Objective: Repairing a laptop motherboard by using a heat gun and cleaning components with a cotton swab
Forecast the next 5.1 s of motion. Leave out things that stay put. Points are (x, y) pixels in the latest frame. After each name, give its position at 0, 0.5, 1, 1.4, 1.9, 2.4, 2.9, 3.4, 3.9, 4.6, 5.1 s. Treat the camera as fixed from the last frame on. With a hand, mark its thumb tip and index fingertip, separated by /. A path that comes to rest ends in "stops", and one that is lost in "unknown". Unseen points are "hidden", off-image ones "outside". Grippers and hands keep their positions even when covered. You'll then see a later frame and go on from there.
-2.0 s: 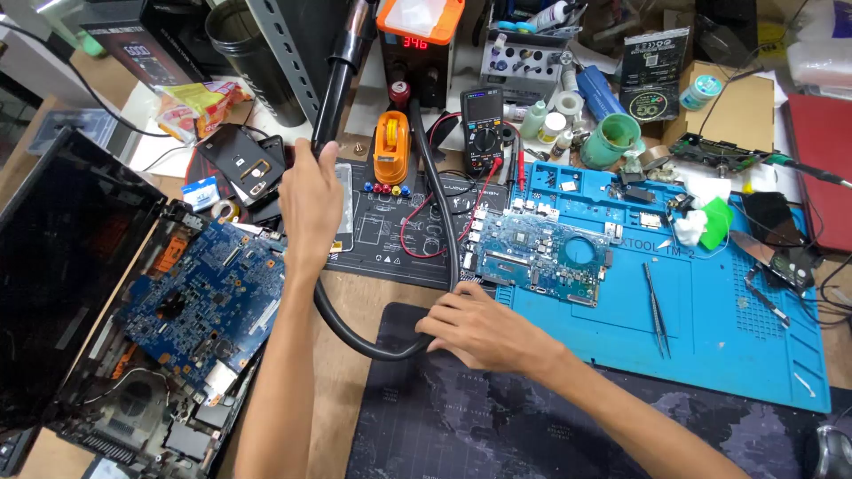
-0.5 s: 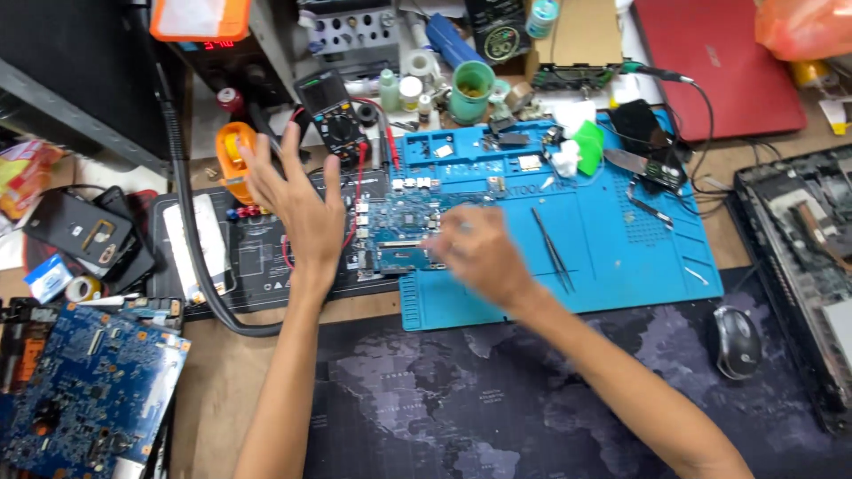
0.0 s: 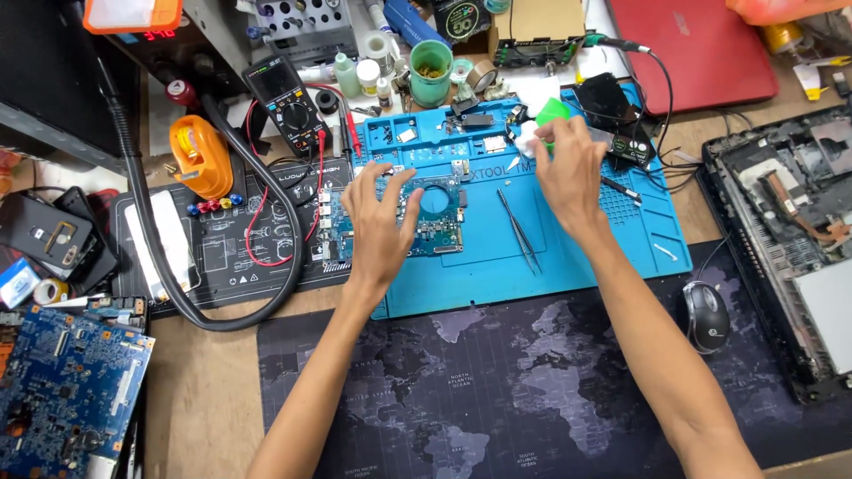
white cotton wad: (531, 137) (465, 194) (442, 220) (449, 219) (452, 206) (442, 220) (445, 235) (441, 238) (444, 221) (436, 243) (431, 244)
left hand: (419, 193)/(414, 176) (398, 221)/(394, 206) (398, 224)/(391, 210) stops
right hand: (532, 140)/(539, 136) (466, 203)/(468, 186) (447, 223)/(448, 227) (455, 222)/(454, 222) (458, 206)/(454, 206) (448, 222)/(451, 227) (449, 236)/(455, 239) (443, 239)/(450, 240) (447, 223)/(448, 223) (442, 238)/(444, 242) (441, 243)/(439, 247)

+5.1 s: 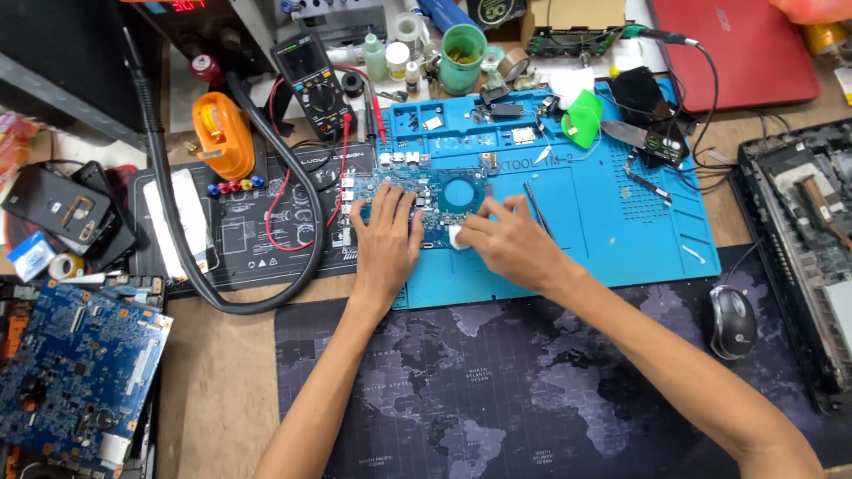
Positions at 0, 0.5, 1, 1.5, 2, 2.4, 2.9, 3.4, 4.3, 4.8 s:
white cotton wad: (457, 236) (459, 232) (465, 210) (463, 216) (466, 210) (465, 213) (465, 212) (468, 217) (471, 204) (488, 203)
right hand: (467, 235)/(464, 239) (474, 228)/(468, 232) (474, 205)/(471, 207) (468, 223)/(470, 223) (474, 212)/(480, 216) (477, 218)/(480, 223) (477, 218)/(478, 221) (476, 222)/(479, 226) (481, 208)/(485, 211) (499, 206)/(502, 206)

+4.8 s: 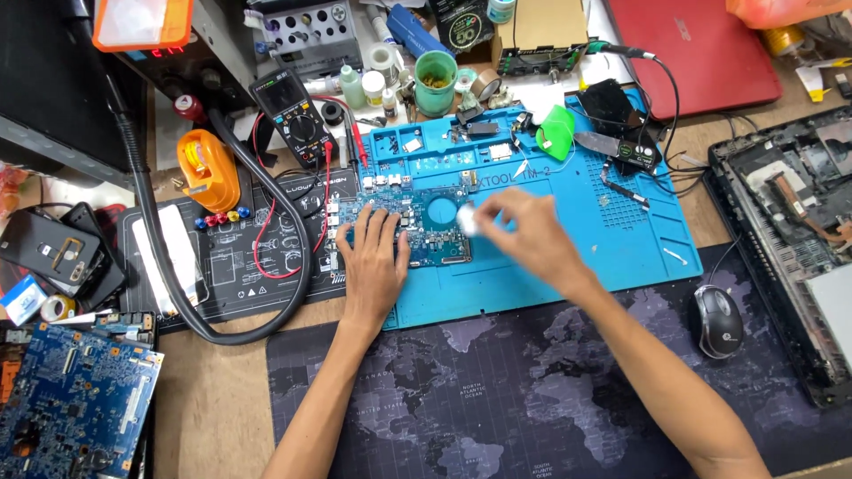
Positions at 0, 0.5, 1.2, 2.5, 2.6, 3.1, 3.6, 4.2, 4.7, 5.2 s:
white cotton wad: (467, 220) (481, 207) (454, 241) (453, 227) (451, 218) (452, 234) (452, 239) (452, 223) (510, 173) (548, 135)
right hand: (478, 222)/(481, 222) (491, 207)/(482, 201) (457, 246)/(463, 249) (462, 227)/(465, 236) (458, 220)/(463, 226) (456, 238)/(465, 242) (457, 240)/(465, 247) (455, 226)/(461, 228) (513, 181)/(511, 174) (539, 186)/(538, 185)

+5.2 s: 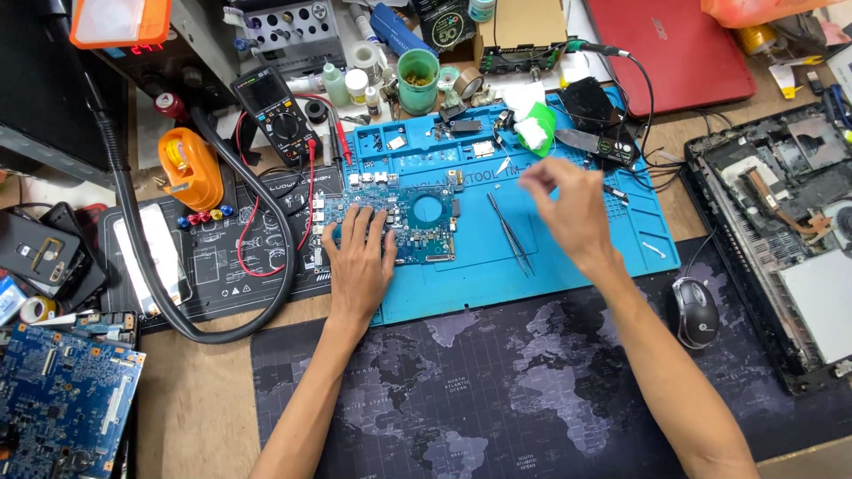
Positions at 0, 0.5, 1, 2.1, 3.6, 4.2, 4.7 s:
metal tweezers: (510, 233) (499, 227) (469, 209) (473, 195) (300, 27) stops
left hand: (392, 234)/(385, 217) (391, 234)/(385, 216) (390, 233)/(384, 215) (389, 232)/(383, 215) (268, 99)/(282, 86) (262, 96)/(275, 82) (261, 94)/(274, 80)
right hand: (520, 183)/(520, 182) (497, 222)/(490, 216) (467, 213)/(466, 208) (468, 206)/(471, 194) (303, 36)/(303, 22) (301, 28)/(306, 24) (303, 23)/(307, 22)

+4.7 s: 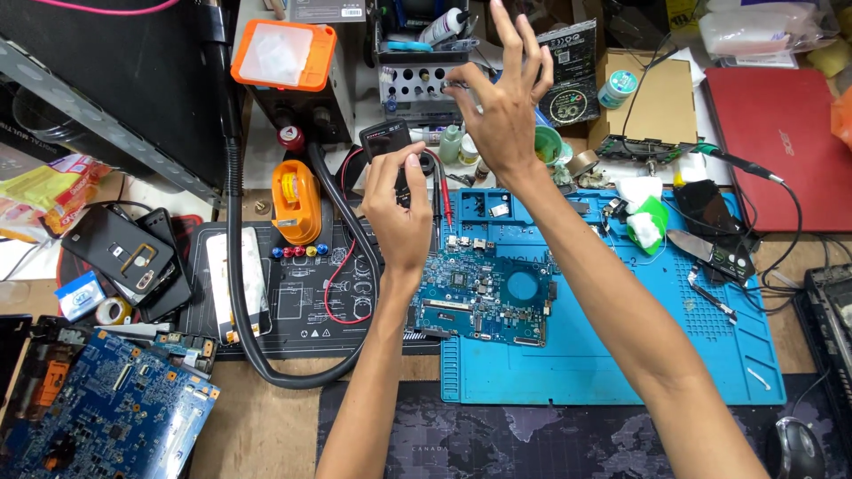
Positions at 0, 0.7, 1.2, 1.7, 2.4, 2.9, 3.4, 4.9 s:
white cotton wad: (644, 230) (644, 230) (644, 230) (644, 230) (644, 230) (657, 226) (568, 311) (583, 320)
blue laptop motherboard with round cutout: (481, 297) (481, 297) (481, 297) (481, 297) (488, 299) (490, 305) (501, 310) (498, 311)
left hand: (411, 160)/(425, 146) (414, 160)/(427, 146) (424, 162)/(437, 148) (468, 165)/(480, 165) (454, 262)/(448, 250) (459, 276)/(448, 261) (474, 280)/(466, 263) (468, 279)/(466, 264)
right hand: (445, 84)/(452, 85) (445, 94)/(456, 88) (443, 94)/(455, 70) (512, 207)/(515, 208) (592, 281)/(578, 267) (651, 233)/(657, 219) (566, 313)/(569, 306) (586, 320)/(572, 300)

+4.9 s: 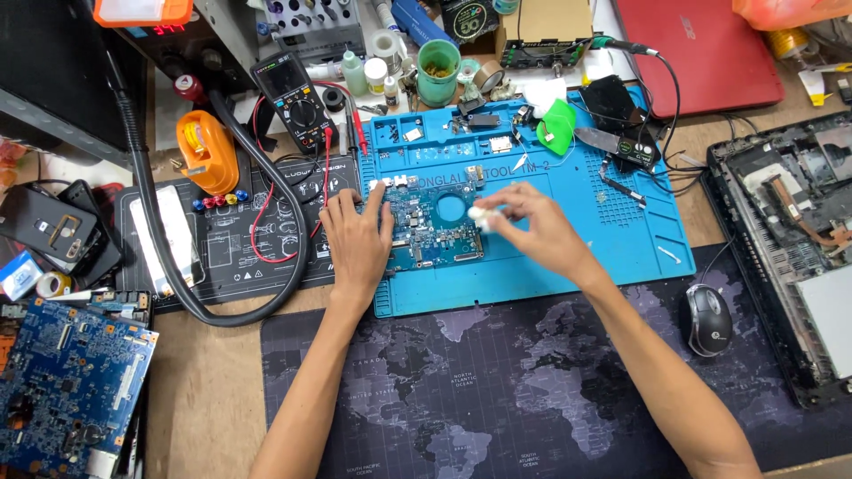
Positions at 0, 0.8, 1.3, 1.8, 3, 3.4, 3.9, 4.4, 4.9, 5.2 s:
white cotton wad: (482, 217) (539, 149) stops
left hand: (384, 204)/(383, 191) (385, 204)/(383, 191) (384, 204)/(383, 191) (385, 203)/(384, 190) (491, 217)/(486, 218) (492, 215)/(488, 216) (482, 215)/(483, 220) (424, 184)/(456, 201) (386, 184)/(435, 189) (368, 173)/(406, 186)
right hand: (491, 221)/(478, 204) (567, 162)/(553, 147) (552, 176)/(538, 163) (516, 194)/(511, 185) (486, 212)/(479, 217) (486, 205)/(483, 208) (480, 206)/(477, 209) (475, 212)/(475, 206) (443, 264)/(445, 265) (515, 183)/(529, 199)

